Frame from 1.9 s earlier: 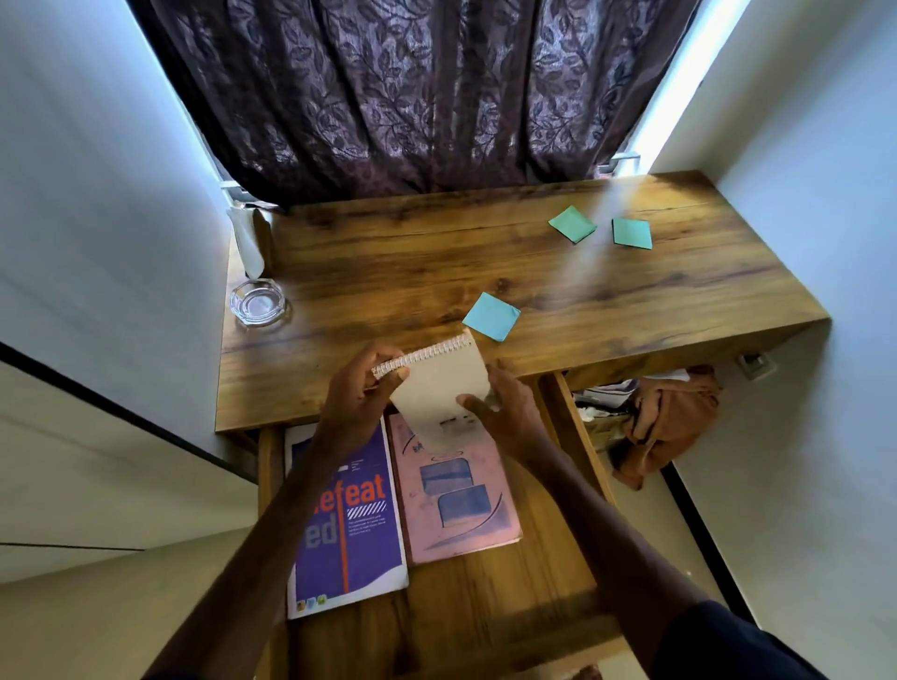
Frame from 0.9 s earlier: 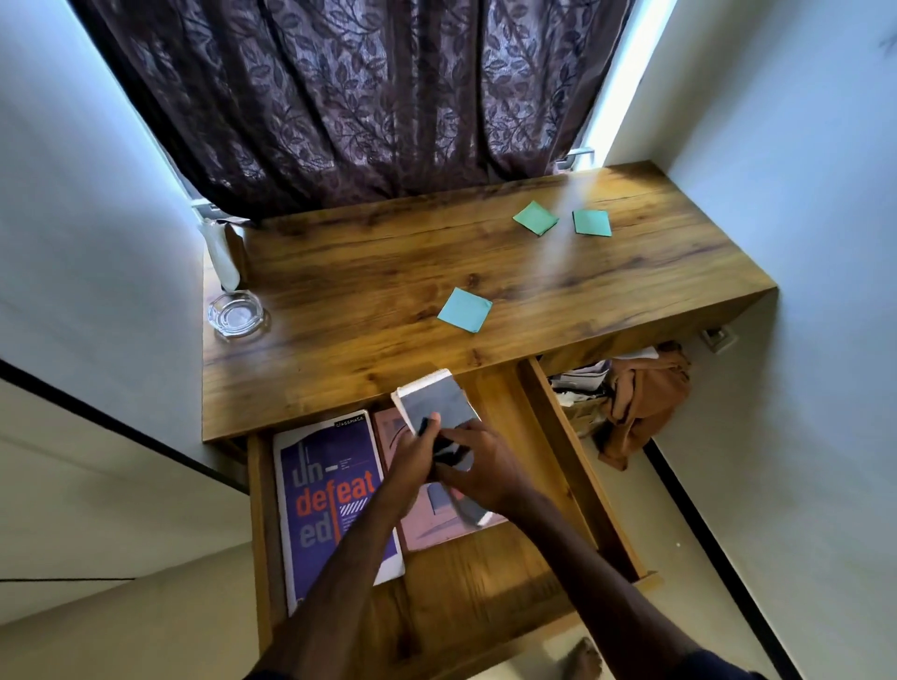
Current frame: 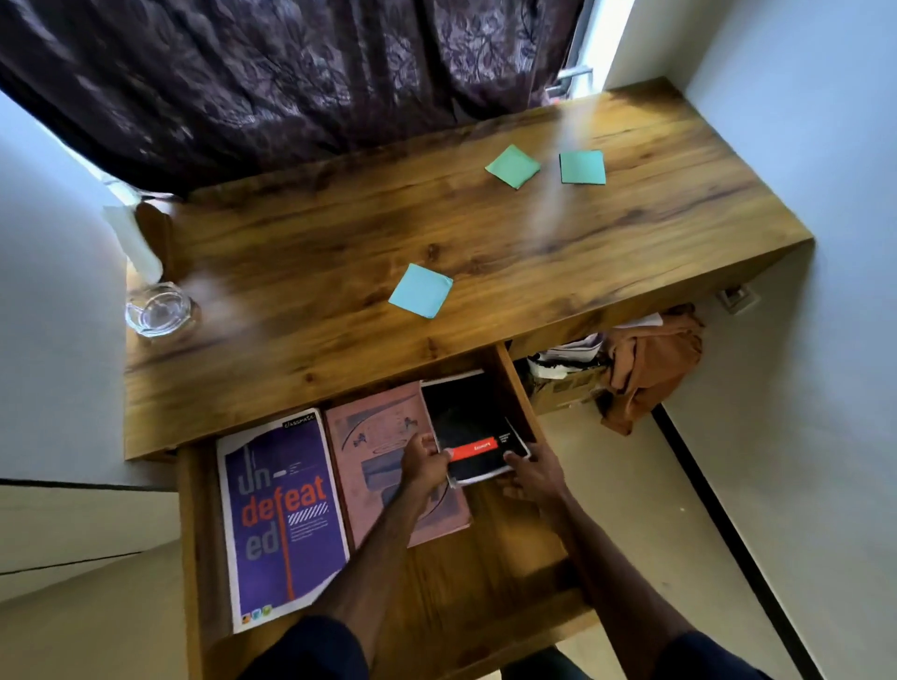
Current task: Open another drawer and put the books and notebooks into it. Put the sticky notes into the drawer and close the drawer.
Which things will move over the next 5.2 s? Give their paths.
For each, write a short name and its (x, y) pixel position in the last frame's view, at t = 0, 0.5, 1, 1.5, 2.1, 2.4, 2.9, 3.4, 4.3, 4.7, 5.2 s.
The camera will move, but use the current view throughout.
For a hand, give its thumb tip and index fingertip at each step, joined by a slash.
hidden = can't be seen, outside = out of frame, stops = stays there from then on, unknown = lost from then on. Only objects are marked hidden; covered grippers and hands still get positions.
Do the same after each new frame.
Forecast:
blue sticky note pad: (421, 290) (421, 290) (421, 290) (421, 290) (434, 348) (434, 469) (443, 563) (435, 581) (419, 573) stops
left hand: (449, 454)/(437, 439) (455, 467)/(448, 452) (442, 447)/(443, 427) (395, 366)/(377, 330) (393, 366)/(376, 339) (411, 430)/(418, 455) (416, 566)/(406, 550) (414, 580)/(398, 563) (618, 527)/(609, 507) (791, 534)/(781, 519) (729, 372)/(724, 365)
right hand: (506, 454)/(506, 459) (491, 481)/(490, 461) (479, 469)/(472, 428) (406, 333)/(425, 279) (449, 369)/(451, 373) (456, 475)/(453, 473) (481, 588)/(474, 560) (486, 602)/(477, 587) (678, 545)/(659, 538) (855, 549)/(833, 541) (795, 395)/(777, 390)

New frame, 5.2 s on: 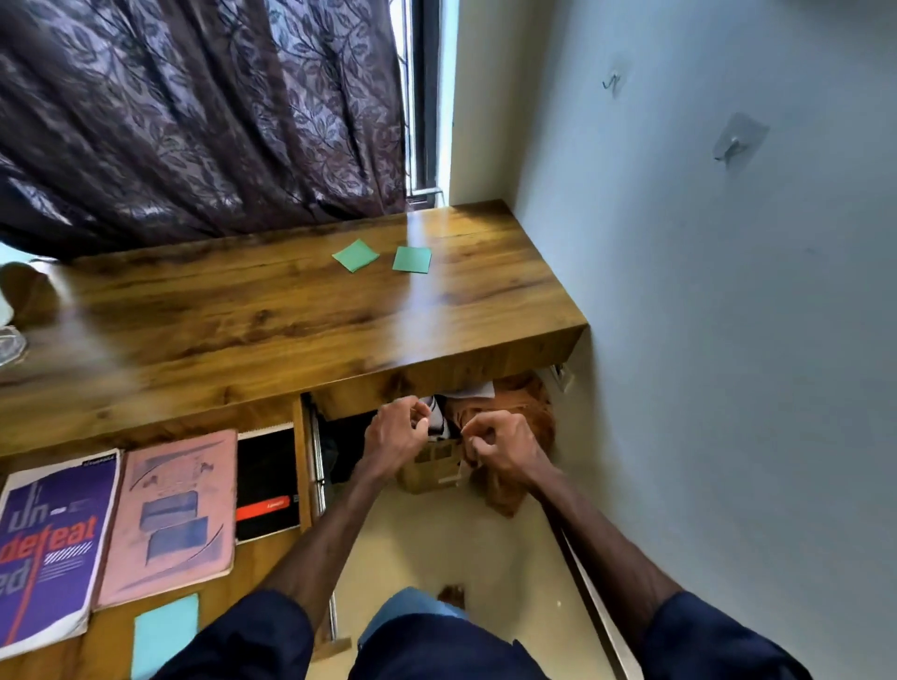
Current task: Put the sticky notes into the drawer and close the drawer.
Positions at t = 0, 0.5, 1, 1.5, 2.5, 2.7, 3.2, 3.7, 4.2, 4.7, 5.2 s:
green sticky note pad: (356, 255) (356, 255) (356, 255) (356, 255) (363, 254) (366, 260) (375, 292) (432, 380) (369, 485) (111, 643) (93, 629)
mint green sticky note pad: (412, 259) (412, 259) (412, 259) (410, 252) (409, 244) (411, 244) (416, 259) (489, 362) (438, 460) (88, 663) outside
left hand: (428, 417)/(431, 412) (419, 333)/(419, 331) (390, 285)/(385, 280) (368, 257)/(364, 248) (364, 257)/(342, 242) (365, 261)/(348, 253) (376, 297)/(371, 303) (419, 386)/(423, 387) (360, 492)/(357, 489) (116, 641)/(127, 638) (110, 621)/(116, 615)
right hand: (474, 438)/(464, 434) (459, 328)/(450, 328) (438, 262)/(435, 256) (408, 241)/(420, 225) (408, 257)/(413, 258) (411, 260)/(416, 262) (428, 290)/(433, 286) (491, 389)/(485, 387) (441, 472)/(431, 457) (243, 593)/(238, 584) (227, 562)/(228, 559)

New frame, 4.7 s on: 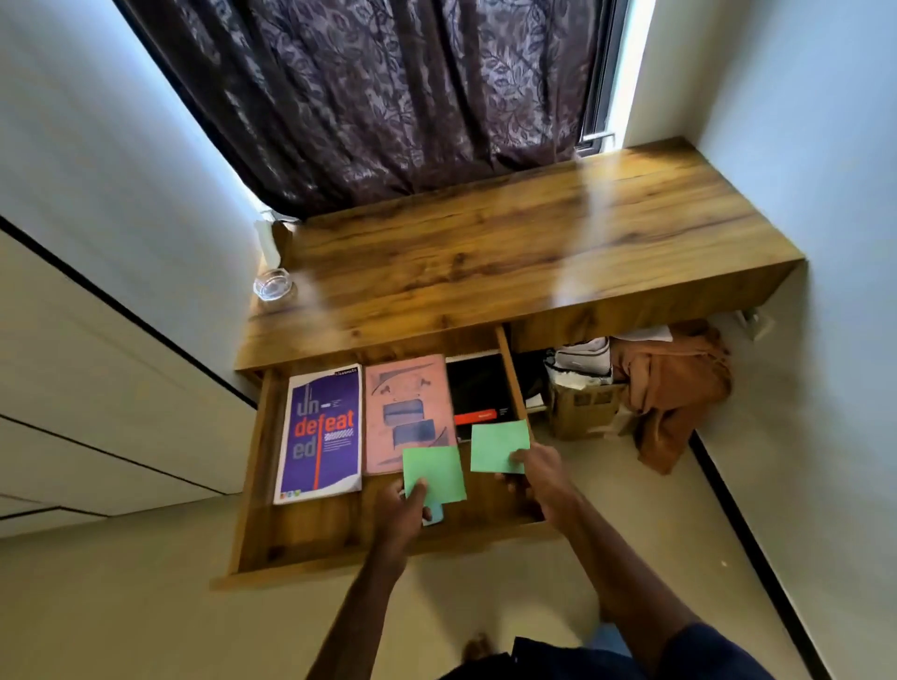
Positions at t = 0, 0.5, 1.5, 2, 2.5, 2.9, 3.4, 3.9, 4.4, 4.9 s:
green sticky note pad: (433, 474) (408, 468) (409, 454) (409, 454) (409, 454) (409, 454) (409, 454) (409, 454) (409, 454) hidden
mint green sticky note pad: (499, 446) (428, 413) (370, 358) (212, 397) (115, 443) (11, 418) (11, 418) (11, 418) (11, 418) hidden
wooden desk drawer: (390, 456) (390, 456) (390, 456) (390, 456) (390, 456) (390, 456) (435, 465) (429, 411) (421, 394) (410, 386)
left hand: (423, 479)/(423, 482) (403, 471)/(401, 471) (445, 474)/(439, 481) (346, 489)/(348, 488) (293, 525)/(291, 531) (302, 511)/(299, 536) (328, 526)/(328, 572) (313, 469)/(334, 497) (323, 397)/(338, 414) (349, 351)/(346, 342)
right hand: (513, 458)/(505, 451) (490, 437)/(489, 436) (482, 459)/(479, 462) (383, 487)/(387, 488) (369, 492)/(381, 486) (374, 516)/(375, 533) (357, 505)/(382, 521) (381, 436)/(390, 451) (405, 359)/(410, 383) (411, 313)/(417, 346)

